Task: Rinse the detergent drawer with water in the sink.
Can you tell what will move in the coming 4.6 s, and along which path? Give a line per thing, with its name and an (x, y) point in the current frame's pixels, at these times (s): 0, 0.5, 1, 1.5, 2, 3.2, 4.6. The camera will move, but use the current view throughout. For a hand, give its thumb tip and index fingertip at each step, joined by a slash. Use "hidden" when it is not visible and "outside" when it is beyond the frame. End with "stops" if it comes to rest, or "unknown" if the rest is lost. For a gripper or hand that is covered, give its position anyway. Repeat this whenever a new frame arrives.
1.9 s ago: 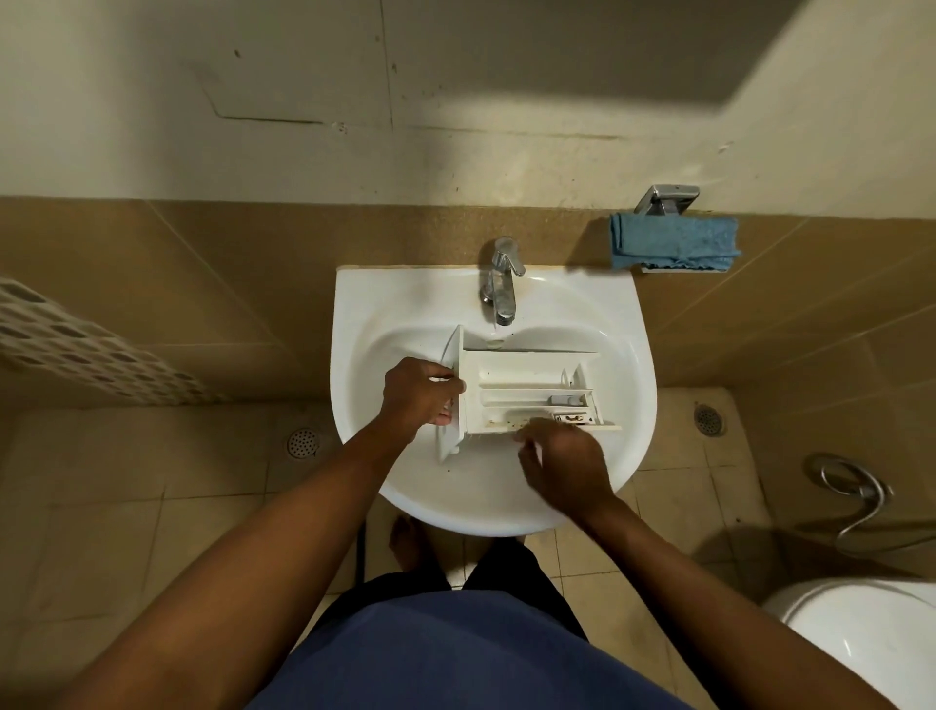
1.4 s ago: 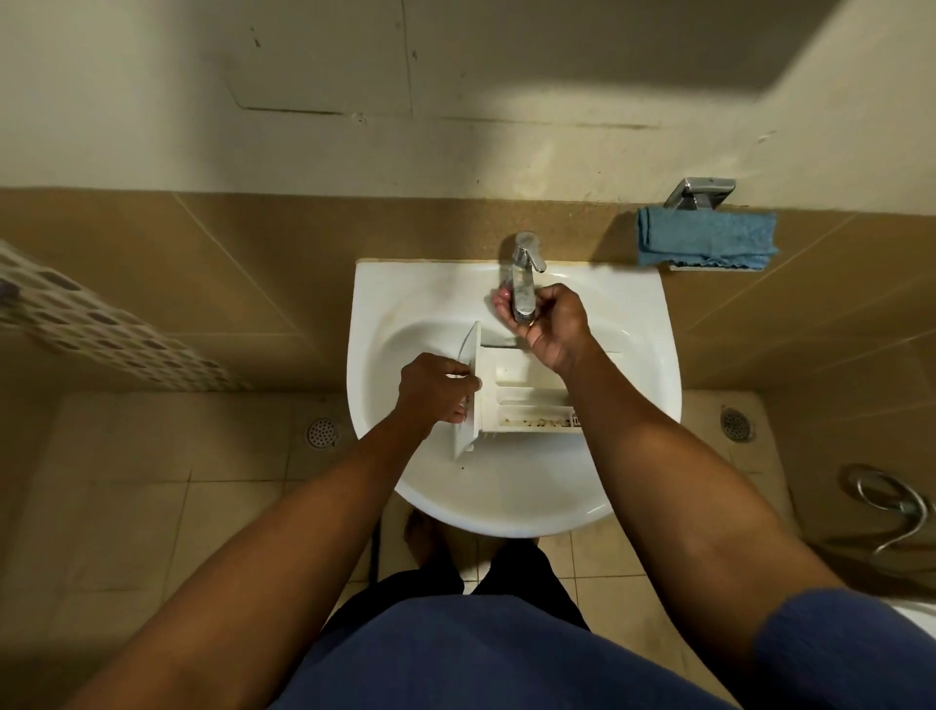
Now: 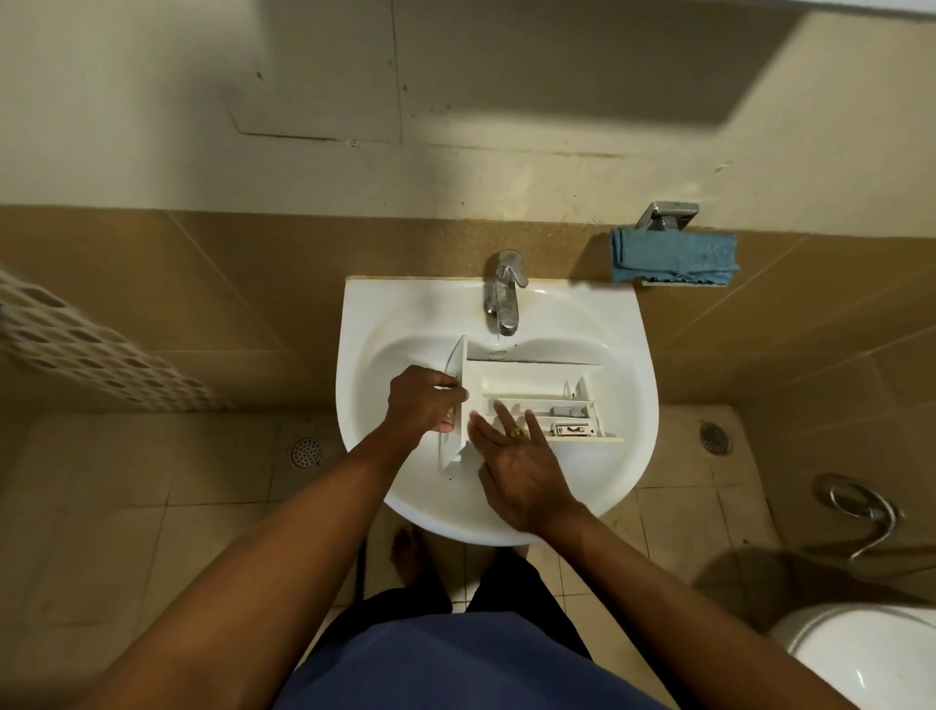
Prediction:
right hand: (485, 465)/(476, 428) (481, 467)/(474, 423) (479, 399)/(470, 378) (484, 395)/(478, 364) (518, 336)/(505, 333) (484, 435)/(455, 419) (498, 420)/(488, 424)

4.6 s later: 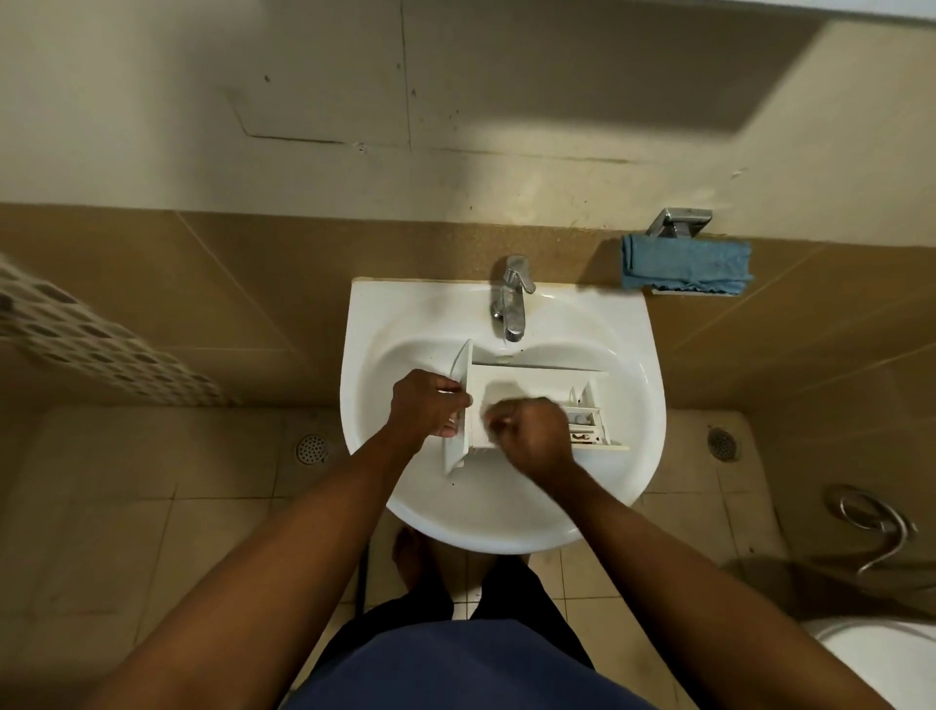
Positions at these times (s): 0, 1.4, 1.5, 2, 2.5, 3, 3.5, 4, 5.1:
left hand: (473, 402)/(462, 394) (471, 401)/(464, 394) (470, 403)/(461, 397) (479, 377)/(464, 374) (461, 378)/(449, 384) stops
right hand: (502, 427)/(492, 431) (500, 452)/(487, 446) (511, 404)/(499, 410) (524, 350)/(504, 340) (501, 402)/(489, 399) (495, 399)/(508, 416) (495, 391)/(502, 406) (536, 317)/(514, 324) (526, 393)/(534, 395)

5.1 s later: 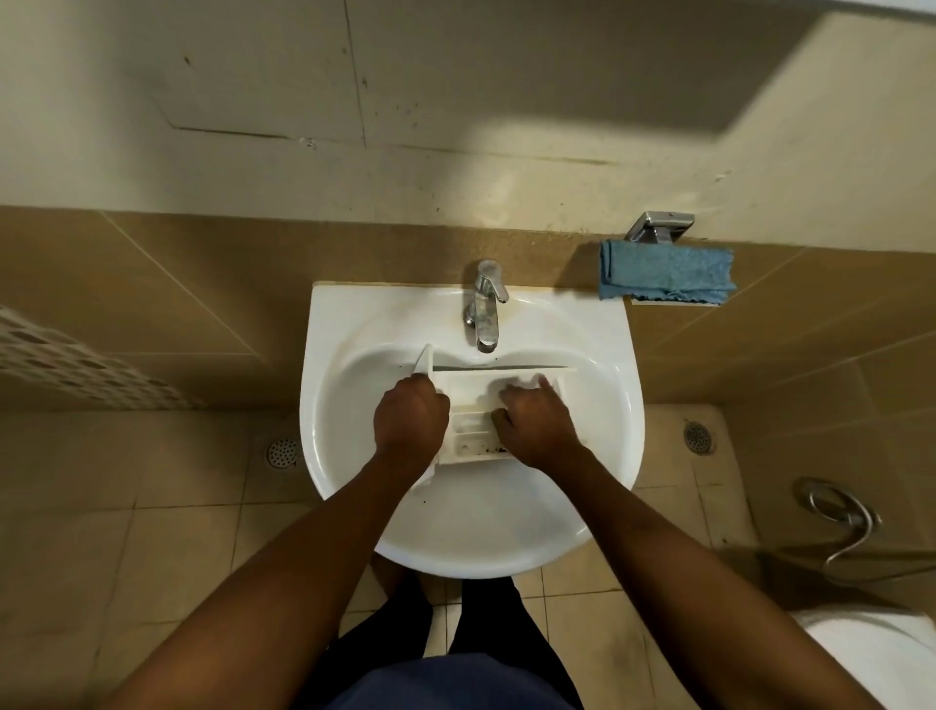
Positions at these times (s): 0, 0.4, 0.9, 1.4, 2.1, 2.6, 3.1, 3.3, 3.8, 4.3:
right hand: (500, 406)/(509, 406) (506, 400)/(508, 414) (497, 335)/(467, 326) (473, 412)/(470, 421) (519, 404)/(527, 407) (534, 422)/(534, 420) (489, 355)/(472, 339) (482, 382)/(461, 388) (459, 403)/(479, 412) (464, 407)/(476, 412)

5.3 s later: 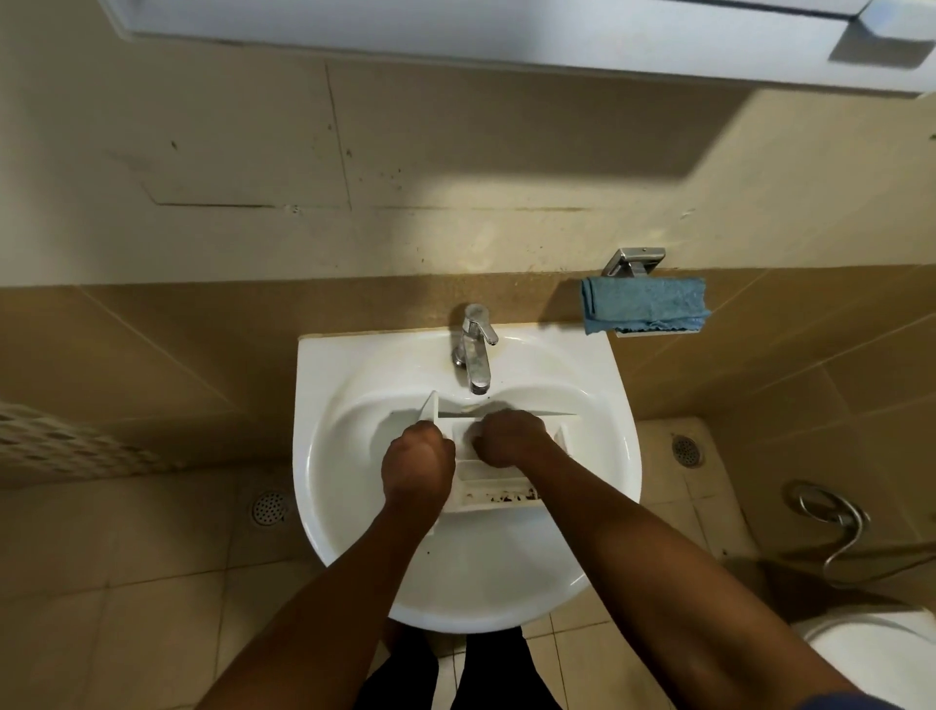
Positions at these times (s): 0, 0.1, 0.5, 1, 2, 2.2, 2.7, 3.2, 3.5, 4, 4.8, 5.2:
left hand: (439, 434)/(430, 442) (439, 436)/(430, 444) (436, 436)/(425, 446) (435, 437)/(423, 443) (435, 452)/(418, 430) stops
right hand: (470, 433)/(482, 437) (460, 433)/(456, 440) (489, 373)/(464, 380) (469, 427)/(465, 444) (493, 374)/(464, 381) (496, 404)/(474, 421) (488, 471)/(490, 476) (467, 481)/(472, 484) (512, 463)/(520, 476) (485, 378)/(459, 378) (478, 485)/(467, 506) (471, 509)/(467, 517)

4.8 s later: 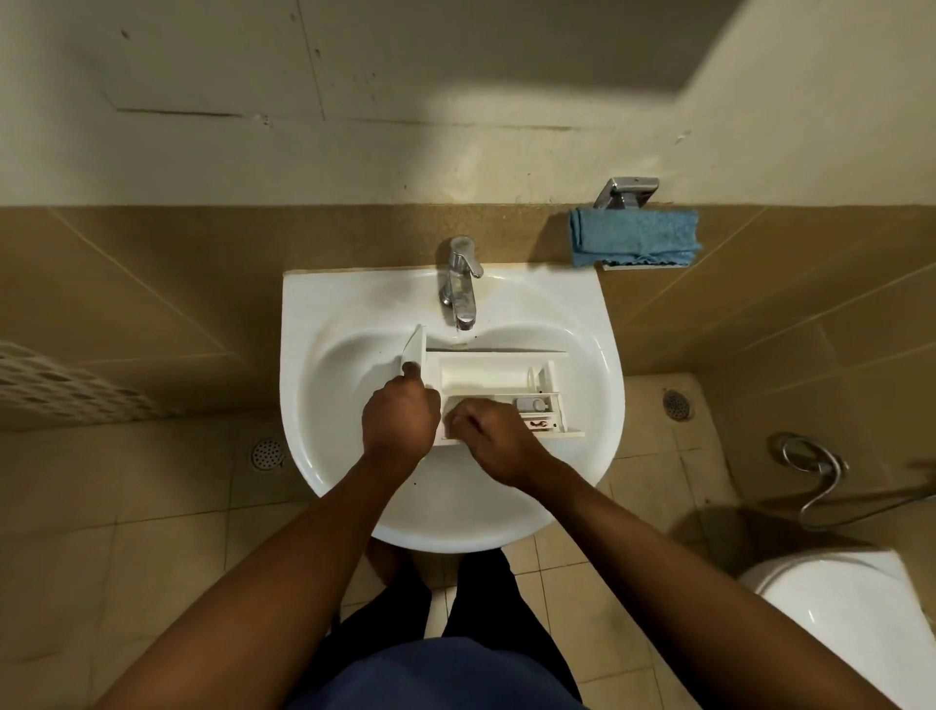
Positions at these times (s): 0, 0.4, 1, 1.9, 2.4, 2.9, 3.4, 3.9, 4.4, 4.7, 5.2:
right hand: (461, 417)/(450, 437) (454, 439)/(451, 448) (470, 306)/(435, 313) (467, 418)/(496, 438) (465, 423)/(485, 436) (492, 370)/(493, 396) (467, 300)/(438, 301) (489, 328)/(456, 337) (516, 396)/(511, 414) (483, 422)/(487, 412) (503, 412)/(499, 407)

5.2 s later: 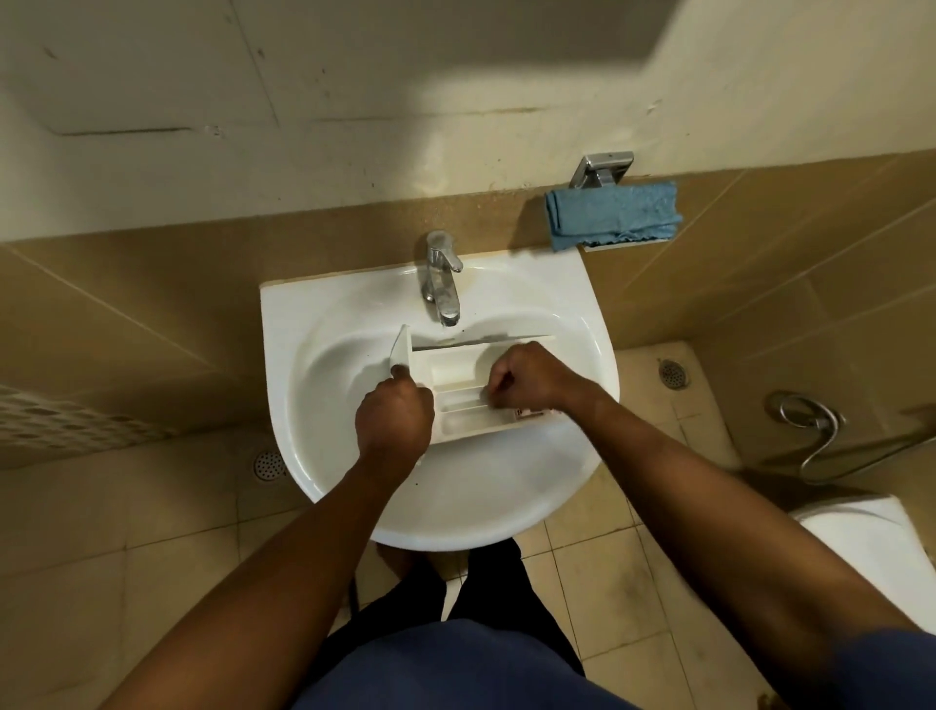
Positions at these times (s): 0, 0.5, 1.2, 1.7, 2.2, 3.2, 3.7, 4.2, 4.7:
left hand: (408, 393)/(396, 390) (413, 369)/(395, 388) stops
right hand: (498, 404)/(493, 400) (458, 314)/(442, 312) (440, 358)/(436, 381) (472, 396)/(476, 406) (446, 293)/(414, 296) (491, 386)/(509, 405) (490, 370)/(496, 390) (447, 300)/(413, 310) (458, 369)/(443, 392)

